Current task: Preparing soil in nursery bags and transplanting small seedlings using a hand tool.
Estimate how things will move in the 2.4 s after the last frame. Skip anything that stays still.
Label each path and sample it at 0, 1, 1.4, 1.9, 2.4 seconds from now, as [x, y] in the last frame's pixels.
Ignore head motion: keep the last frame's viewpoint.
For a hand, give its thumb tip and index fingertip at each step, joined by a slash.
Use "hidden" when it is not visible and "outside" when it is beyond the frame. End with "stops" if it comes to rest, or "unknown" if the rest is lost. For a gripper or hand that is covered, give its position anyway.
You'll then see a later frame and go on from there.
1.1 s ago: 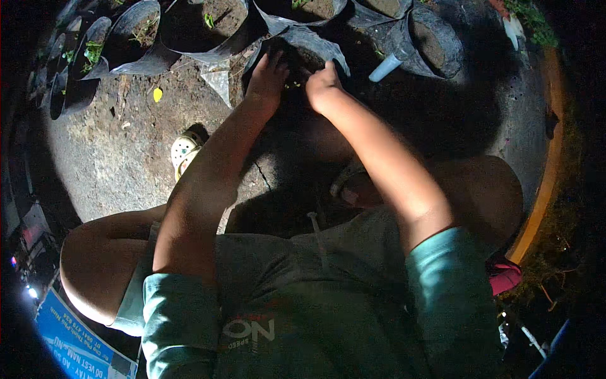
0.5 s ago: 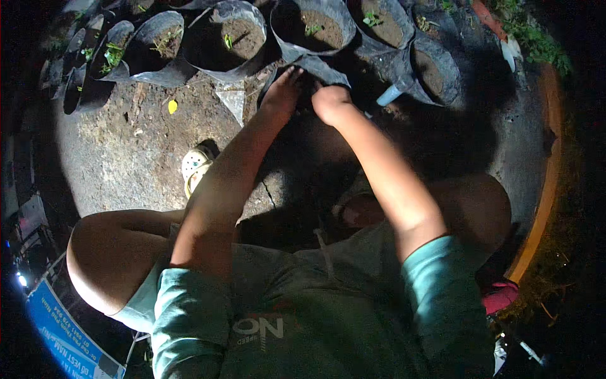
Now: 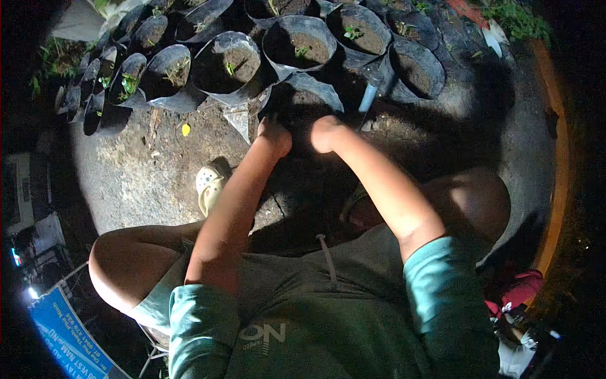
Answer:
left hand: [284, 144]/[282, 136] [287, 139]/[288, 133] [286, 134]/[289, 125] [269, 130]/[255, 140] [266, 151]/[265, 153]
right hand: [326, 143]/[323, 140] [315, 144]/[310, 144] [363, 114]/[344, 110] [354, 116]/[341, 99] [335, 110]/[340, 98]

